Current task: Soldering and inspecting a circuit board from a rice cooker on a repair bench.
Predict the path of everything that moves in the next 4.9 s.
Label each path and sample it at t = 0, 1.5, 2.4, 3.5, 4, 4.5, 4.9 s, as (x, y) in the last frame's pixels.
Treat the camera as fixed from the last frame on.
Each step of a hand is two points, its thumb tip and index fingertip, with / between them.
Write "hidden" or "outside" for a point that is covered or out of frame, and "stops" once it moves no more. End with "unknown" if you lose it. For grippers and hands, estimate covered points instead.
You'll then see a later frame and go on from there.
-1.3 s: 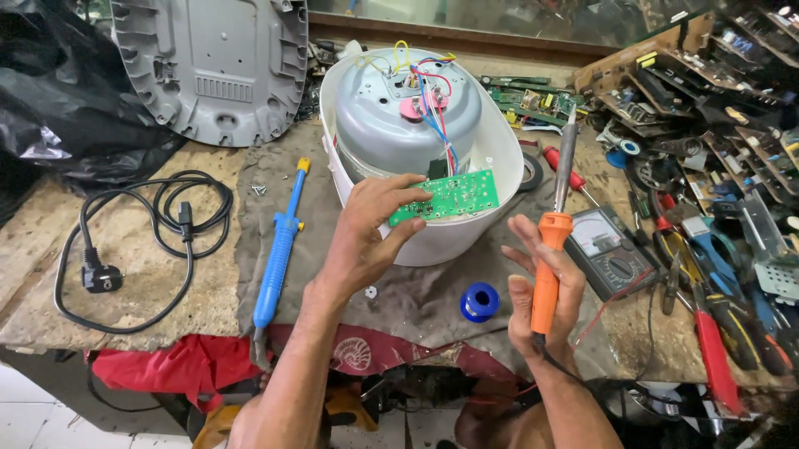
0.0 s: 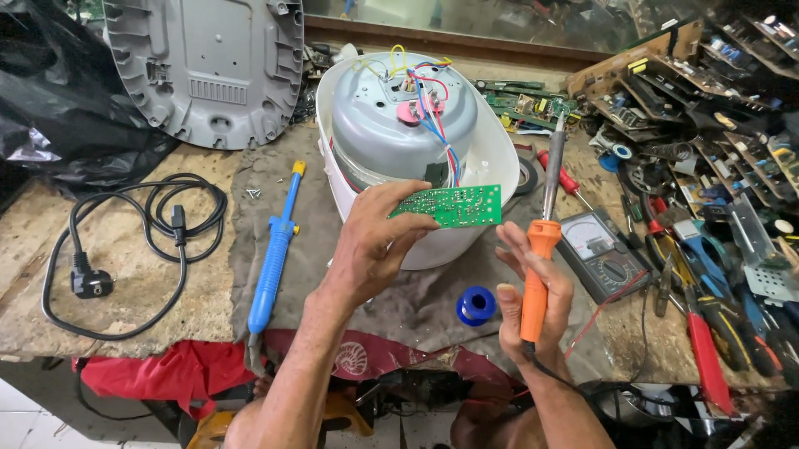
orange-handled soldering iron: (543, 237) (538, 233) (535, 229) (535, 228) (534, 228) (535, 226) (541, 186)
left hand: (428, 227)/(437, 226) (436, 209)/(442, 182) (450, 211)/(440, 188) (442, 231)/(443, 184) (456, 223)/(445, 187) (451, 218)/(447, 185) (447, 233)/(449, 185)
right hand: (502, 286)/(527, 256) (496, 284)/(524, 248) (493, 282)/(519, 246) (495, 280)/(522, 246) (496, 279)/(521, 243) (494, 276)/(523, 240) (477, 226)/(520, 198)

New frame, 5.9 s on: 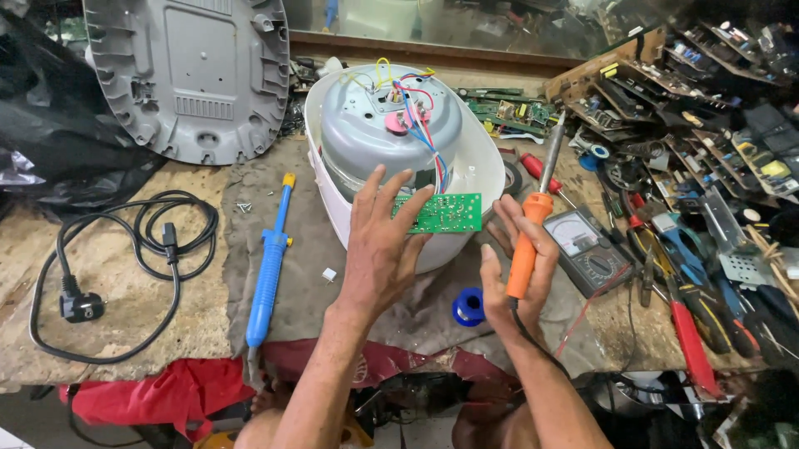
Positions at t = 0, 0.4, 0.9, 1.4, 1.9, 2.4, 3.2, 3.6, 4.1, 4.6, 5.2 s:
orange-handled soldering iron: (537, 210) (547, 224) (529, 226) (524, 226) (518, 226) (514, 191) (520, 191) stops
left hand: (429, 232)/(431, 189) (430, 234)/(434, 193) (432, 234)/(434, 192) (437, 233)/(433, 190) (428, 233)/(428, 191) (427, 233)/(429, 190) (401, 233)/(387, 182) (395, 235)/(381, 182) stops
right hand: (485, 245)/(522, 217) (509, 263)/(519, 247) (493, 271)/(510, 247) (492, 272)/(509, 246) (487, 270)/(504, 244) (465, 233)/(491, 208) (472, 233)/(504, 207) (473, 237)/(507, 210) stops

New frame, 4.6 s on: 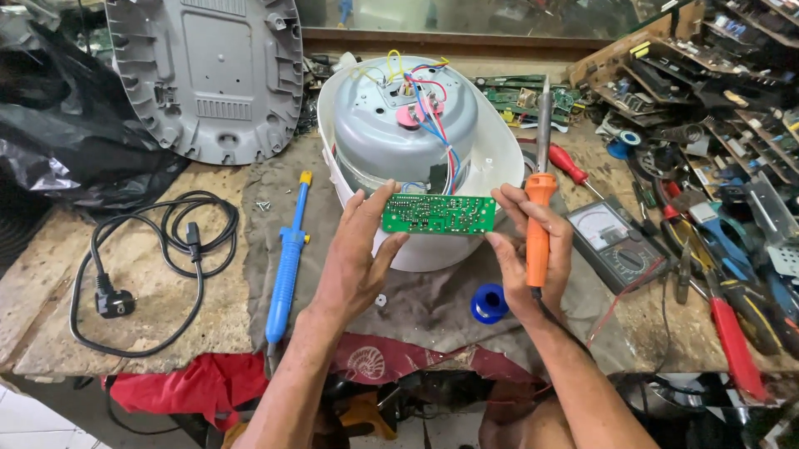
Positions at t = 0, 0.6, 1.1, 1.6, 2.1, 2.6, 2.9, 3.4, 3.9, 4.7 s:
green circuit board: (438, 213) (439, 213) (440, 214) (445, 220) (442, 248) (434, 252) (430, 250) (430, 249) (444, 223) (438, 204)
orange-handled soldering iron: (541, 188) (541, 189) (543, 190) (553, 192) (552, 199) (529, 211) (526, 211) (525, 211) (544, 174) (533, 164)
left hand: (407, 234)/(392, 182) (406, 234)/(391, 184) (403, 235)/(385, 189) (403, 236)/(388, 201) (399, 238)/(388, 240) (394, 241)/(384, 252) (388, 242)/(380, 255) (390, 238)/(379, 250) (410, 231)/(396, 194) (407, 226)/(388, 181)
right hand: (494, 232)/(528, 205) (493, 235)/(528, 206) (496, 237)/(530, 209) (511, 242)/(552, 208) (492, 260)/(549, 215) (465, 276)/(512, 234) (462, 273)/(506, 229) (467, 273)/(507, 230) (491, 214)/(530, 187) (486, 202)/(517, 178)

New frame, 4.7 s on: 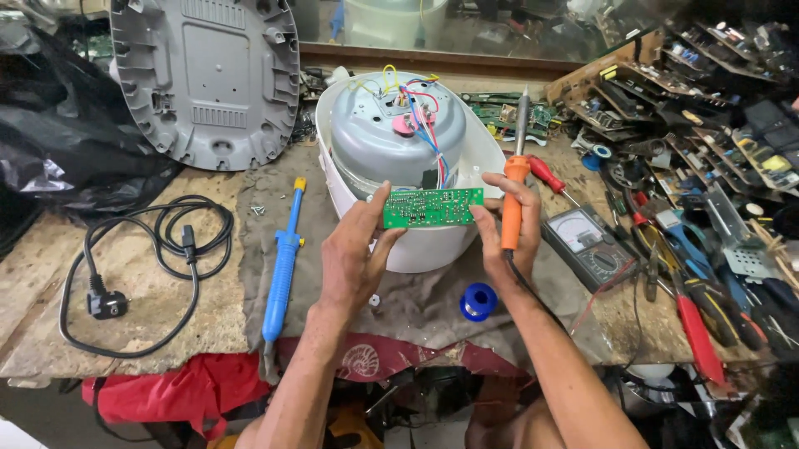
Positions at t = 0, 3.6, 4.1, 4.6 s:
green circuit board: (432, 207) (424, 224) (418, 217) (421, 214)
orange-handled soldering iron: (517, 171) (504, 190) (497, 185) (500, 181)
left hand: (404, 227)/(387, 185) outside/(441, 445) unknown
right hand: (476, 205)/(503, 183) (469, 220)/(488, 195) (463, 216)/(484, 190) (460, 215)/(485, 189)

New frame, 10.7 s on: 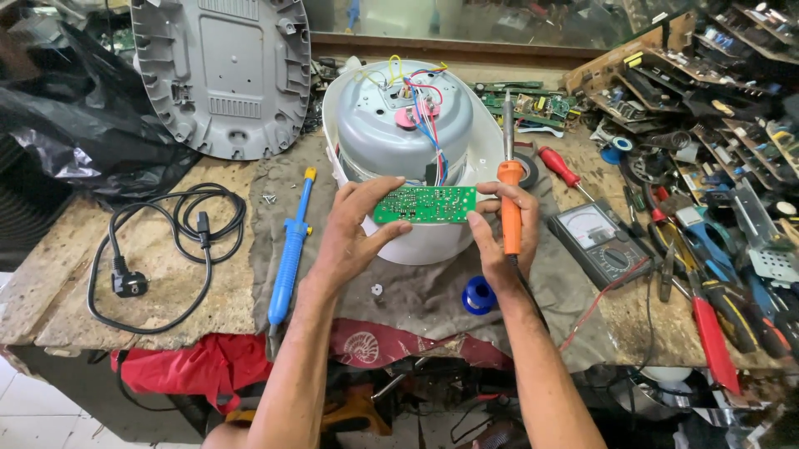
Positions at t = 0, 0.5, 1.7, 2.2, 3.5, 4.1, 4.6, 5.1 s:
green circuit board: (424, 205) (424, 205) (430, 202) (430, 203) (429, 204) (431, 205) (436, 232) (434, 235)
left hand: (412, 228)/(403, 182) (412, 228)/(403, 182) (442, 208)/(428, 183) (443, 214)/(430, 188) (407, 221)/(389, 175) (407, 213)/(398, 187) (397, 226)/(399, 240) (397, 233)/(400, 247)
right hand: (472, 212)/(501, 189) (472, 213)/(501, 189) (473, 212)/(514, 183) stops

